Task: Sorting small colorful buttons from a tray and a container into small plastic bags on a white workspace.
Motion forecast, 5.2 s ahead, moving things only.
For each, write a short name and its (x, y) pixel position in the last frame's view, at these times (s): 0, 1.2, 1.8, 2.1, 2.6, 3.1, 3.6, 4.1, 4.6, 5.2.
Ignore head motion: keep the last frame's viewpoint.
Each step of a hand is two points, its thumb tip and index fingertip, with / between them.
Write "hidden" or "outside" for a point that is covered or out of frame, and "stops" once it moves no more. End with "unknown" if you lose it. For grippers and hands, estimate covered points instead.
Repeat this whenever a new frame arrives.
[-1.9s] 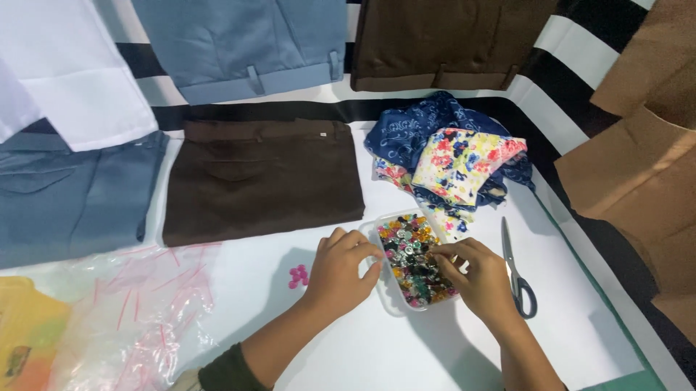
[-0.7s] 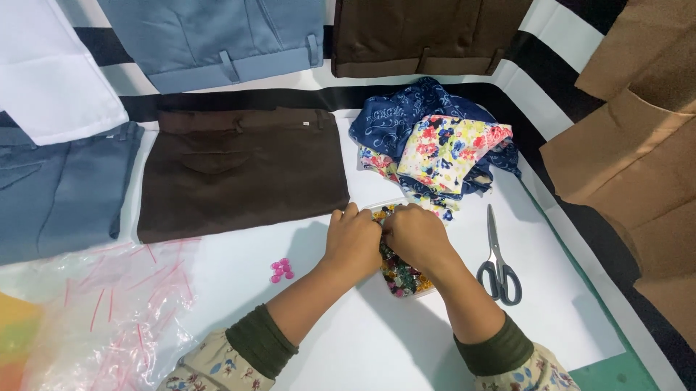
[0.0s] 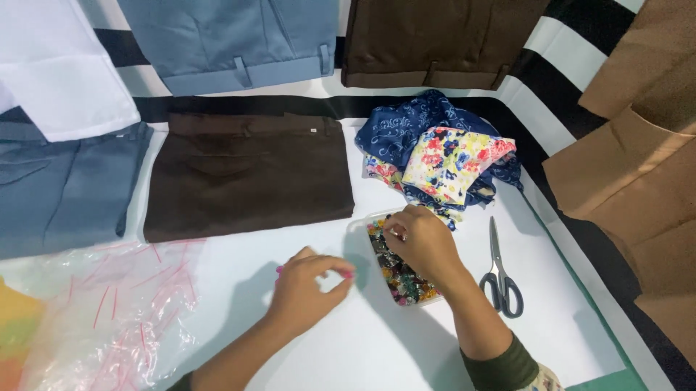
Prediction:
small clear zip bag: hidden hidden hidden (154, 329) (157, 343) (218, 309) (240, 276) (240, 286) (246, 282) (236, 283)
pink button: (347, 274) (278, 294) stops
left hand: (347, 284)/(354, 274) (275, 300)/(275, 293) (132, 386)/(153, 348) outside/(132, 382) (134, 388)/(122, 351) (199, 302)/(196, 272) (223, 265)/(225, 265) (217, 282)/(212, 293) (243, 279)/(232, 267) (247, 280)/(231, 257)
right hand: (389, 232)/(386, 230) (300, 290)/(301, 291) (199, 352)/(196, 351) (162, 375)/(157, 351) (167, 346)/(164, 348) (211, 308)/(204, 311) (248, 263)/(241, 260) (240, 275)/(239, 268) (245, 273)/(239, 269) (272, 280)/(268, 284)

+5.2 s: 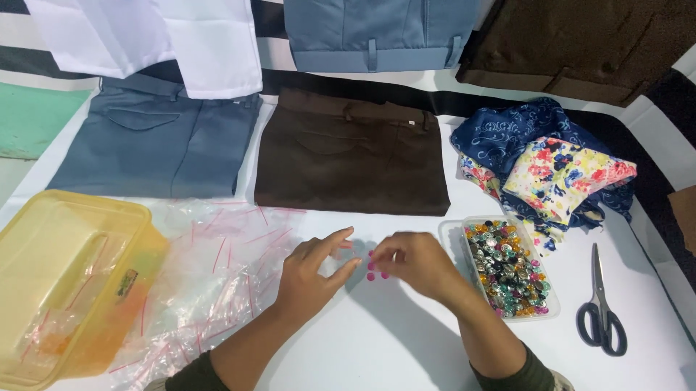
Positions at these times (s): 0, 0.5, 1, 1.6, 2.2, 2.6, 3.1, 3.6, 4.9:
left hand: (356, 259)/(349, 233) (363, 270)/(352, 234) (357, 271)/(356, 235) (365, 271)/(356, 235) (363, 268)/(351, 230) (365, 274)/(352, 230) stops
right hand: (376, 263)/(372, 266) (373, 272)/(372, 277) (364, 252)/(360, 248) (377, 264)/(371, 268) (360, 255)/(355, 245) (373, 250)/(372, 247) (371, 237)/(370, 232) (364, 243)/(363, 245) (375, 248)/(370, 244)

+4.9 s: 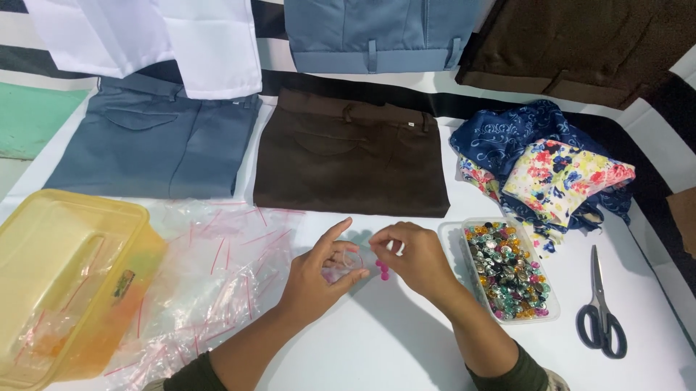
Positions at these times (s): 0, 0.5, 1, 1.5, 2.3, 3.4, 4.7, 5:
left hand: (367, 276)/(349, 223) (367, 275)/(350, 223) (364, 274)/(349, 222) (366, 275)/(351, 225) (360, 275)/(351, 224) (364, 276)/(349, 223) (361, 275)/(348, 222) (357, 260)/(354, 244)
right hand: (375, 250)/(370, 245) (379, 261)/(371, 257) (370, 245)/(366, 240) (395, 261)/(383, 261) (361, 255)/(357, 243) (377, 264)/(379, 258) (355, 270)/(354, 271) (364, 257)/(365, 250)

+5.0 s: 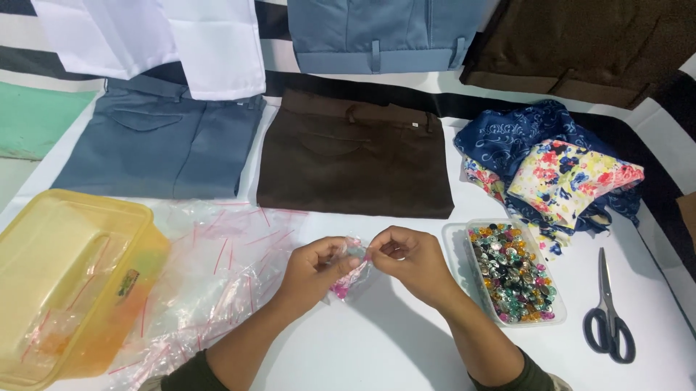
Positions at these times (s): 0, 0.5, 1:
small clear zip bag: (348, 274) (353, 259) (342, 276)
left hand: (359, 261)/(357, 245) (348, 249)/(352, 245) (338, 259)/(334, 261)
right hand: (367, 258)/(367, 251) (371, 251)/(364, 234) (357, 261)/(354, 262)

